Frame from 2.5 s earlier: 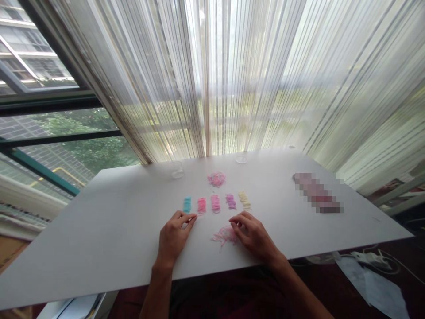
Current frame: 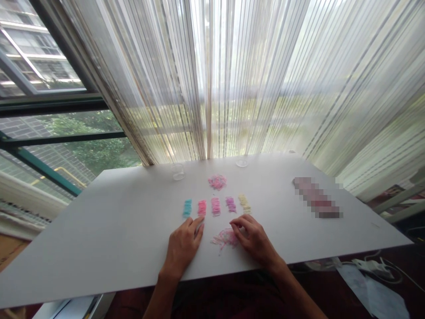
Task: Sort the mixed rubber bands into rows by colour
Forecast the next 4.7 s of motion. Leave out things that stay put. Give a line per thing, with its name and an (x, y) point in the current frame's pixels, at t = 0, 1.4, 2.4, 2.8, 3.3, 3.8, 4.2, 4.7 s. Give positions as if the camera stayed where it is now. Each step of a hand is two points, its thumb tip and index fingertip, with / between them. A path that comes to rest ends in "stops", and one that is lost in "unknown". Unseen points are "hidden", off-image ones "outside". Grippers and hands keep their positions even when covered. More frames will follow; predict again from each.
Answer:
light pink rubber band: hidden (223, 240) (229, 237) (228, 237) (227, 236) (227, 235) (220, 224) (217, 218)
left hand: (201, 225)/(203, 217) (219, 253)/(217, 251) (224, 241)/(225, 239) (223, 241)/(224, 239) (221, 239)/(224, 238) (222, 240)/(224, 239) (214, 226)/(217, 225) (211, 220)/(213, 219)
right hand: (234, 225)/(230, 227) (235, 238)/(231, 238) (234, 239)/(230, 239) (233, 239)/(229, 238) (233, 238)/(229, 236) (234, 237)/(231, 239) (237, 233)/(234, 235) (236, 233)/(234, 236)

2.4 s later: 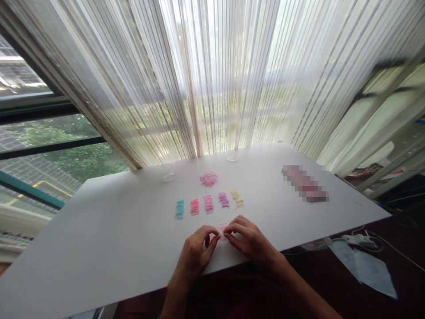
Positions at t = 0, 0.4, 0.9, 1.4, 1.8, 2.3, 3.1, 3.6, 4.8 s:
light pink rubber band: (222, 234) (221, 234) (220, 233) (220, 232) (212, 222) (210, 216) (221, 209) (223, 209) (208, 215)
left hand: (218, 238)/(218, 237) (216, 239)/(218, 237) (215, 237)/(217, 236) (215, 237)/(217, 236) (206, 225)/(209, 224) (204, 219)/(206, 217) (217, 210)/(218, 209) (218, 212)/(219, 211) (203, 216)/(205, 216)
right hand: (226, 235)/(223, 235) (226, 235)/(222, 235) (226, 235)/(222, 233) (226, 233)/(224, 235) (230, 229)/(227, 231) (229, 229)/(227, 232) (233, 221)/(231, 225) stops

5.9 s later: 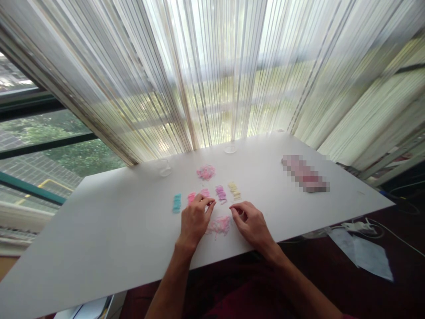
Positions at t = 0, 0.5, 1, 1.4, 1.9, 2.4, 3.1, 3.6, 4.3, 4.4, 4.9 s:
light pink rubber band: (218, 203) (206, 209) (208, 204) (209, 206) (208, 204) (208, 204) (208, 204) (208, 204) hidden hidden hidden
purple rubber band: (229, 207) (224, 202) (224, 200) (224, 199) (223, 196) (223, 196) (223, 196) (223, 196) hidden hidden hidden
pale lilac rubber band: hidden hidden hidden hidden (218, 210) (225, 204) (226, 207) (222, 206) (209, 206) stops
left hand: (212, 203)/(213, 202) (199, 210)/(200, 207) (203, 208)/(204, 206) (203, 211)/(204, 208) (206, 214)/(210, 213) (204, 213)/(209, 210) (207, 212)/(210, 211) (216, 207)/(217, 204) (202, 209)/(204, 205) (202, 207)/(204, 204) (202, 205)/(204, 200)
right hand: (233, 209)/(229, 211) (231, 208)/(225, 206) (231, 210)/(224, 202) (232, 211)/(225, 201) (224, 209)/(220, 202) (232, 204)/(226, 200) stops

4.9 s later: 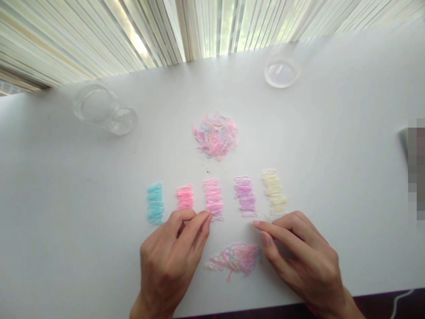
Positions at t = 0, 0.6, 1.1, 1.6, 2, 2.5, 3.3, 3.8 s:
purple rubber band: hidden hidden (247, 236) (251, 218) stops
left hand: (202, 219)/(206, 212) (206, 234)/(215, 229) (226, 244)/(238, 238) (219, 234)/(228, 229) (206, 234)/(212, 231) (197, 226)/(200, 217) (202, 222)/(205, 217) (235, 244)/(244, 236)
right hand: (265, 230)/(256, 226) (262, 233)/(255, 226) (261, 235)/(254, 235) (265, 225)/(259, 223) (262, 229)/(253, 223) (264, 229)/(253, 222) (264, 228)/(258, 226) (258, 240)/(251, 235)

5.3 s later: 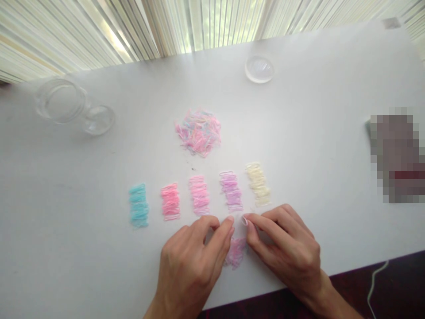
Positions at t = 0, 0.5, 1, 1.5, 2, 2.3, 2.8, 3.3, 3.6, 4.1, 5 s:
light purple rubber band: (240, 219) (239, 221) (235, 213) (235, 210) stops
left hand: (226, 232)/(232, 219) (226, 230)/(232, 218) (226, 230)/(233, 219) (223, 221)/(225, 217) (219, 222)/(222, 214) (225, 222)/(229, 215) (225, 220)/(227, 216) (181, 213)/(181, 210) (187, 206)/(188, 202) (184, 205)/(187, 204) (207, 218)/(209, 217)
right hand: (253, 220)/(245, 220) (250, 231)/(243, 239) (250, 223)/(238, 216) (253, 220)/(245, 218) (253, 222)/(247, 221) (247, 222)/(238, 214) (251, 221)/(244, 214) (250, 222)/(242, 214) (250, 220)/(241, 214) (250, 222)/(241, 216) (254, 222)/(242, 216)

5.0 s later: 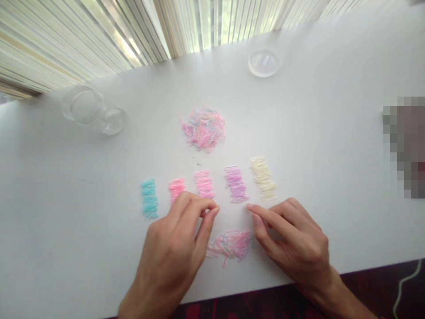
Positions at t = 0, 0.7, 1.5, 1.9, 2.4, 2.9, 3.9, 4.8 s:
left hand: (211, 210)/(213, 209) (185, 219)/(188, 211) (200, 215)/(202, 216) (198, 214)/(202, 210) (199, 214)/(202, 214) (198, 208)/(198, 215) (233, 199)/(234, 199) (233, 202)/(229, 205)
right hand: (258, 215)/(247, 209) (259, 214)/(250, 209) (257, 213)/(251, 209) (257, 213)/(251, 209) (258, 213)/(250, 209) (259, 213)/(250, 209) (263, 212)/(252, 209) (258, 206)/(246, 190)

